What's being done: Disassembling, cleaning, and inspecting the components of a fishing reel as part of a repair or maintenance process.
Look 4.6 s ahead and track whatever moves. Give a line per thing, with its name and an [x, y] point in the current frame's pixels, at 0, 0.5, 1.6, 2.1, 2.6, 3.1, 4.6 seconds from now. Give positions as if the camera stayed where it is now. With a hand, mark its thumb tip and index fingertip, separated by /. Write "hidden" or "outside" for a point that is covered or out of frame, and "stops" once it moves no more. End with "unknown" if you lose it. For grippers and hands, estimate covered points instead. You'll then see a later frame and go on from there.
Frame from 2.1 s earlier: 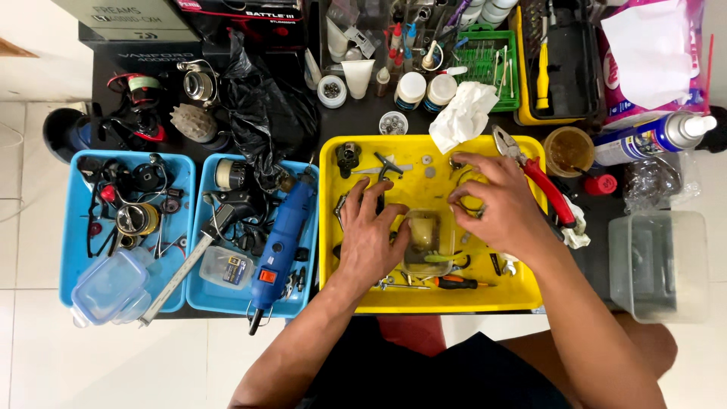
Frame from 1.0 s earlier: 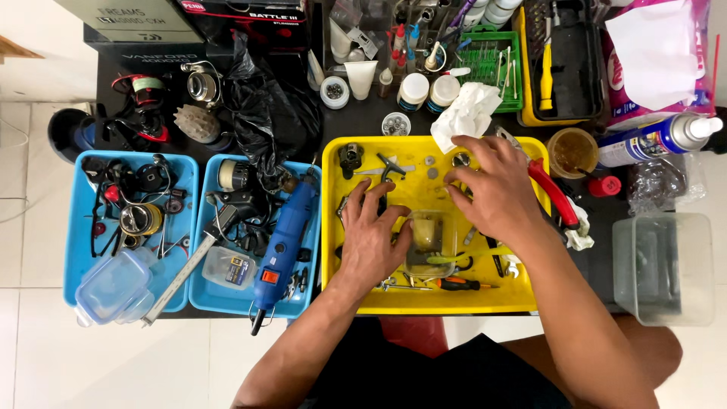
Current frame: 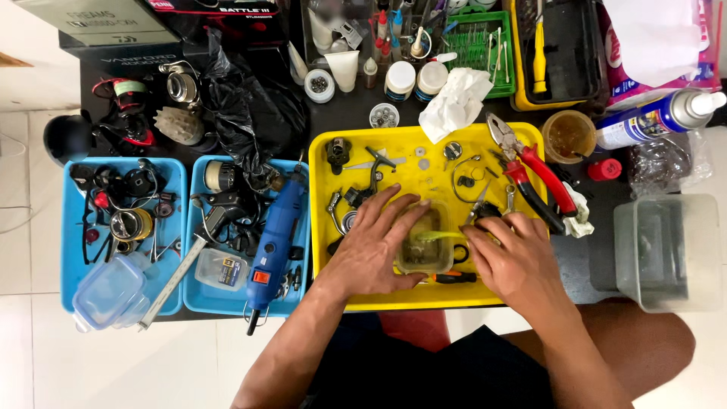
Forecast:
small clear plastic tub of cleaning fluid: [425, 241] [432, 257] [433, 250] [430, 243] stops
yellow-green toothbrush: [452, 235] [460, 246] [465, 241] [461, 232] [474, 217] stops
left hand: [420, 277]/[426, 209] [430, 290]/[438, 226] [438, 293]/[439, 220] [434, 284]/[433, 211] [437, 287]/[431, 212] [432, 287]/[432, 214] [424, 291]/[432, 210]
right hand: [469, 242]/[467, 237] [492, 253]/[472, 238] [489, 248]/[477, 238] [476, 248]/[473, 235] [449, 272]/[434, 260] [428, 290]/[428, 285] [421, 280]/[422, 283]

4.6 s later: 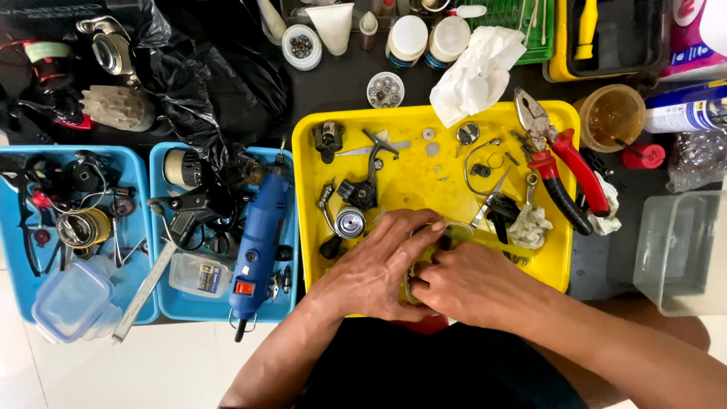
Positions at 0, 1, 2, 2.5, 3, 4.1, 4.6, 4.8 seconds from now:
small clear plastic tub of cleaning fluid: [436, 257] [437, 259] [435, 261] [437, 261] [451, 263] [456, 261] stops
left hand: [432, 312]/[446, 227] [431, 315]/[444, 227] [433, 315]/[442, 228] [434, 314]/[443, 229] [452, 306]/[456, 235] [456, 294]/[470, 246] [456, 294]/[468, 239] [458, 297]/[465, 234]
right hand: [426, 290]/[428, 293] [431, 288]/[439, 295] [436, 287]/[443, 297] [440, 288]/[442, 294] [462, 323]/[461, 278] [454, 314]/[457, 288] [470, 306]/[462, 290] [474, 301]/[466, 292]

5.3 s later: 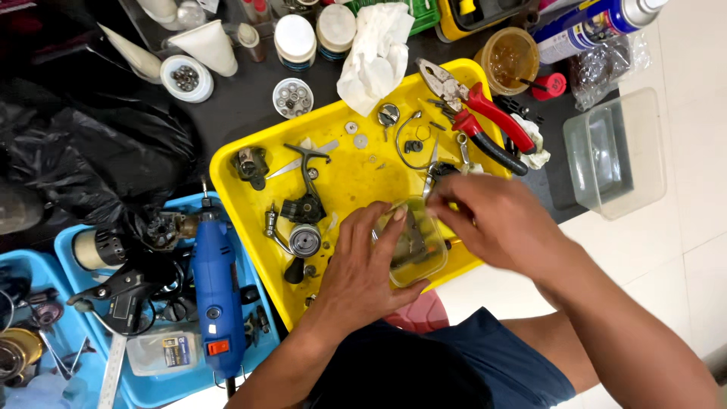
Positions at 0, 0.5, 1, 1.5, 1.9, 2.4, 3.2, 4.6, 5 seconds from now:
small clear plastic tub of cleaning fluid: [412, 242] [406, 235] [408, 235] [407, 237] [408, 237] [409, 237] [403, 236] [400, 232] [407, 230]
left hand: [426, 276]/[404, 211] [422, 270]/[397, 202] [416, 268]/[397, 206] [418, 269]/[400, 207] [418, 271]/[402, 210] [420, 270]/[404, 211] [419, 269]/[395, 203] [416, 263]/[391, 200] [418, 264]/[396, 204]
right hand: [433, 214]/[430, 204] [391, 157]/[391, 158] [430, 271]/[435, 265] [430, 280]/[425, 268] [434, 283]/[417, 263] [432, 284]/[428, 270] [436, 260]/[433, 255] [426, 175]/[433, 173] [437, 281]/[414, 255]

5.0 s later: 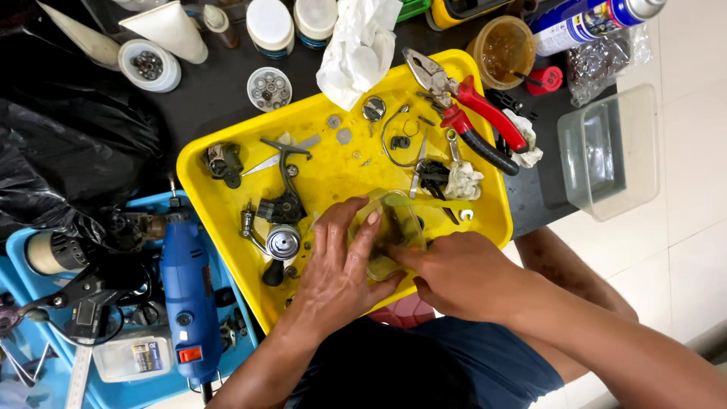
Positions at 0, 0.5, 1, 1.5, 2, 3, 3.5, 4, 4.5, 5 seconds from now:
small clear plastic tub of cleaning fluid: [391, 234] [389, 236] [387, 235] [386, 238] [389, 238] [391, 243] [392, 244] [395, 247] [397, 248] [393, 244]
left hand: [402, 268]/[378, 209] [403, 267]/[379, 209] [404, 272]/[372, 205] [405, 271]/[362, 199] [403, 274]/[365, 200] [403, 276]/[369, 204] [405, 279]/[373, 209] [407, 286]/[372, 212] [410, 289]/[373, 221] [414, 283]/[373, 231]
right hand: [422, 286]/[400, 258] [416, 283]/[408, 265] [422, 271]/[429, 276] [413, 269]/[420, 275] [428, 213]/[420, 205] [414, 230]/[411, 230] [413, 241]/[423, 245] [415, 241]/[421, 245] [420, 263]/[417, 260] [423, 261]/[408, 251]

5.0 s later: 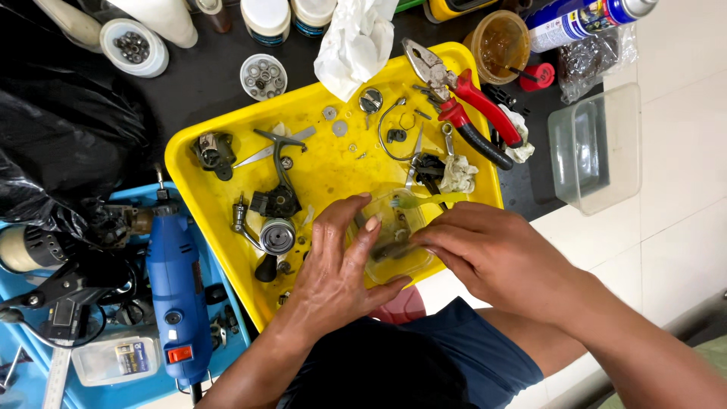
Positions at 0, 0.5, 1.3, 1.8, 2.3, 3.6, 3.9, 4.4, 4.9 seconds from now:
small clear plastic tub of cleaning fluid: [394, 235] [391, 235] [394, 237] [387, 233] [371, 220] [366, 224] [364, 276] stops
left hand: [413, 275]/[377, 221] [414, 275]/[375, 223] [413, 275]/[382, 223] [408, 270]/[383, 223] [380, 253]/[373, 198] [383, 265]/[355, 203] [273, 312]/[265, 314] [363, 323]/[285, 249] [287, 319]/[260, 266]
right hand: [426, 252]/[410, 242] [411, 261]/[410, 253] [422, 263]/[412, 232] [425, 256]/[407, 218] [410, 237]/[392, 218] [386, 243]/[374, 227] [429, 223]/[440, 223] [375, 176]/[370, 154] [365, 77]/[371, 64]

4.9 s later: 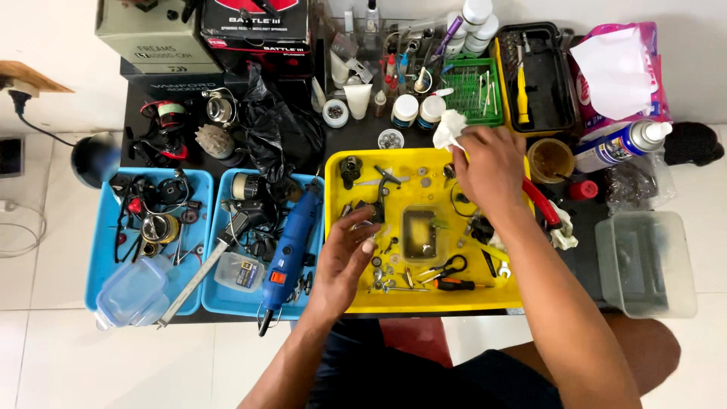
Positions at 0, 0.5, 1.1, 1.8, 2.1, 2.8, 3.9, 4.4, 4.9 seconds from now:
large crumpled white tissue: [451, 130] [424, 230] [432, 234] [430, 253] [430, 261] [422, 279] [425, 275] [431, 267] [430, 261]
left hand: [370, 245]/[367, 213] [422, 239]/[425, 215] [429, 229]/[427, 219] [434, 245]/[428, 230] [440, 255]/[433, 238] [422, 279]/[419, 268] [421, 287]/[402, 285] [422, 272]/[411, 273] [431, 264]/[427, 253]
right hand: [451, 151]/[456, 147] [434, 242]/[437, 220] [447, 244]/[449, 231] [437, 263]/[443, 248] [432, 273]/[439, 274] [421, 287]/[438, 296] [431, 291]/[431, 290] [432, 268]/[439, 274] [428, 274]/[435, 273]

